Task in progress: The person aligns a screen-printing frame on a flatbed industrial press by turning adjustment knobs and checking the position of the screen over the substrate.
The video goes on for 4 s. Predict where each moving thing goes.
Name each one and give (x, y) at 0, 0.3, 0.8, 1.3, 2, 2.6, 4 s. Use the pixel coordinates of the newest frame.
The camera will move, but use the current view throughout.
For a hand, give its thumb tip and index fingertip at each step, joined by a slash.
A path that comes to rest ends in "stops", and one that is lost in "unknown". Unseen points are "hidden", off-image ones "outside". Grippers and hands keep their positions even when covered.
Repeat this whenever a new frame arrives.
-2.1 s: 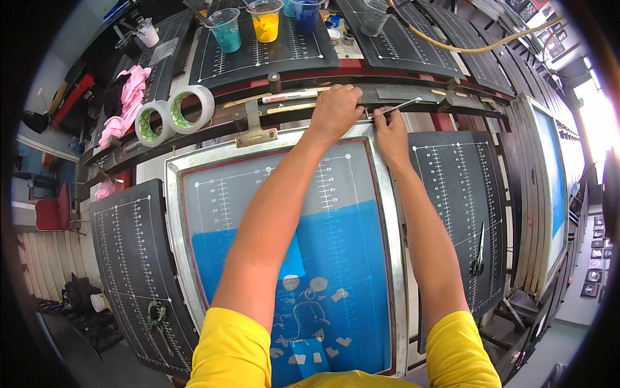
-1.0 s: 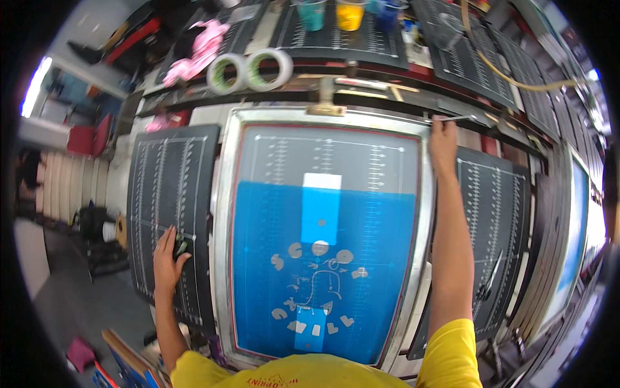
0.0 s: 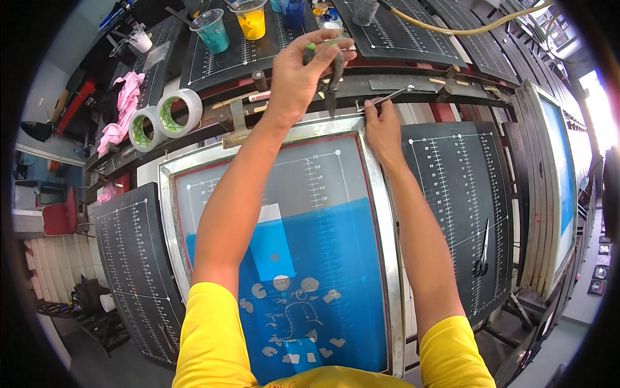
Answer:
green-handled pliers: (329, 76) (353, 71) (358, 79) (364, 77) (372, 84) (380, 82) (382, 74)
left hand: (332, 43)/(338, 35) (364, 49)/(367, 40) (369, 58)/(375, 47) (373, 56)/(384, 48) (377, 69)/(387, 55) (397, 65)/(404, 74) (396, 57)/(402, 69)
right hand: (368, 101)/(371, 104) (369, 103)/(373, 106) (369, 102)/(372, 106) (369, 102)/(373, 105) (367, 102)/(370, 101) (368, 101)/(370, 98) (390, 100)/(383, 106)

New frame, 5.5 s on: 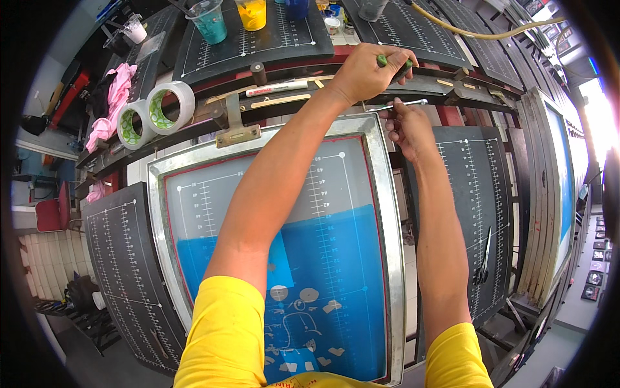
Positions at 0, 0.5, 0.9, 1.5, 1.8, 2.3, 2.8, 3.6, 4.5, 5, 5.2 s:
right hand: (396, 100)/(388, 105) (388, 96)/(389, 104) (405, 91)/(396, 101) (398, 93)/(397, 95) (411, 98)/(402, 101) (402, 103)/(395, 107) (400, 99)/(394, 104) (399, 100)/(397, 109) (393, 96)/(395, 99) stops

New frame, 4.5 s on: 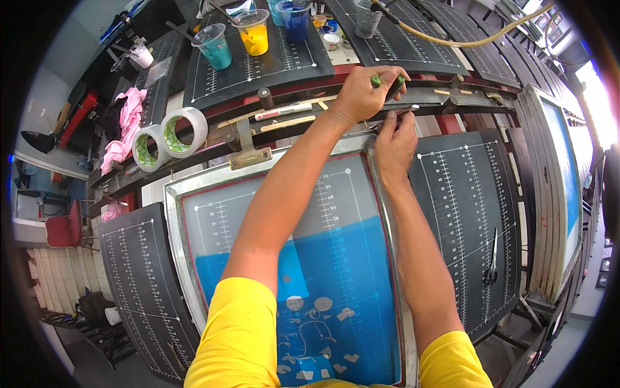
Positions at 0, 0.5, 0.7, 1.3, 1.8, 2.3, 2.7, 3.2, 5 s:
green-handled pliers: (390, 88) (389, 89) (390, 87) (389, 88) (363, 76) (144, 257) (177, 350) (178, 344) (191, 377)
silver wrench: (395, 115) (393, 114) (394, 113) (391, 113) (402, 118) (399, 111) (451, 206) (470, 286) (473, 301)
left hand: (399, 70)/(406, 81) (398, 70)/(406, 80) (398, 69)/(406, 80) (396, 69)/(405, 80) (342, 38)/(371, 41) (115, 234)/(133, 226) (180, 344)/(174, 343) (194, 341)/(178, 336) (226, 366)/(231, 359)
right hand: (391, 112)/(393, 114) (388, 112)/(391, 115) (388, 112)/(391, 115) (384, 112)/(390, 114) (397, 112)/(397, 114) (405, 102)/(402, 102) (449, 185)/(448, 189) (469, 278)/(476, 271) (419, 326)/(416, 324)

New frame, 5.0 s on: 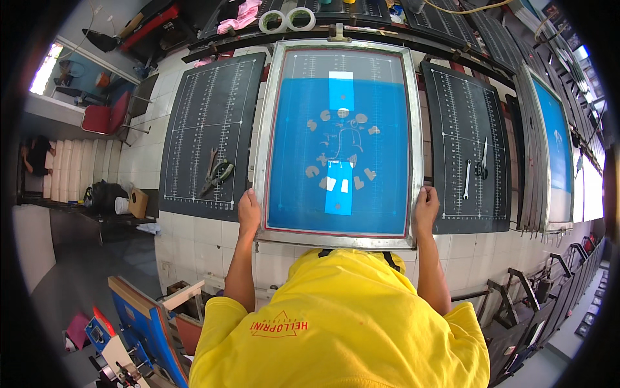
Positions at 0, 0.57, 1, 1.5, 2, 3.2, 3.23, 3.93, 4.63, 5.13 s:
right hand: (423, 189)/(420, 190) (425, 186)/(422, 187) (423, 197)/(420, 198) (423, 195)/(418, 202) (424, 195)/(419, 203) (426, 196)/(422, 204) (426, 196)/(422, 204) (424, 196)/(421, 203) (424, 195)/(419, 197) (430, 195)/(425, 201)

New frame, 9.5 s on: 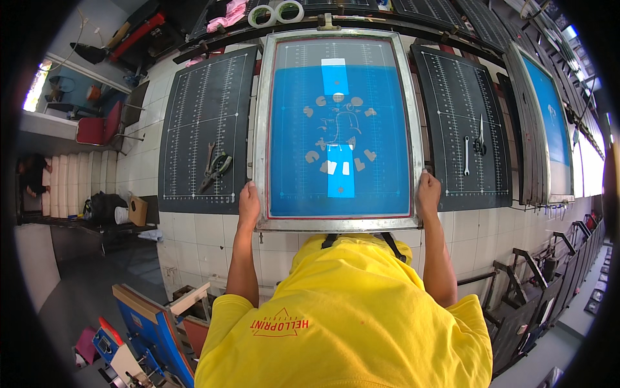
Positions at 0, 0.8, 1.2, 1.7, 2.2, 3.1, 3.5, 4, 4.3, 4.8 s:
green-handled pliers: (217, 170) (217, 170) (217, 170) (217, 170) (217, 170) (217, 170) (217, 170) (223, 163) (214, 174) (199, 95)
silver wrench: (466, 156) (466, 156) (466, 156) (466, 154) (463, 139) (415, 37) (410, 37) (427, 45) (420, 41) (417, 38)
aluminium printing screen with blue stencil: (338, 124) (338, 124) (340, 125) (339, 120) (334, 117) (335, 111) (337, 102) stops
left hand: (251, 182)/(257, 186) (251, 181)/(257, 185) (250, 181)/(255, 182) (249, 181)/(253, 182) (251, 145)/(253, 146) (249, 137)/(249, 142) (252, 135)/(252, 135) (229, 168)/(213, 152) (215, 178)/(205, 168) (191, 83)/(189, 81)
right hand: (425, 171)/(422, 183) (425, 170)/(421, 183) (424, 171)/(421, 182) (467, 154)/(473, 158) (469, 136)/(470, 139) (422, 34)/(415, 36) (421, 34)/(414, 36) (433, 45)/(426, 44) (432, 44)/(424, 42) (428, 41)/(420, 39)

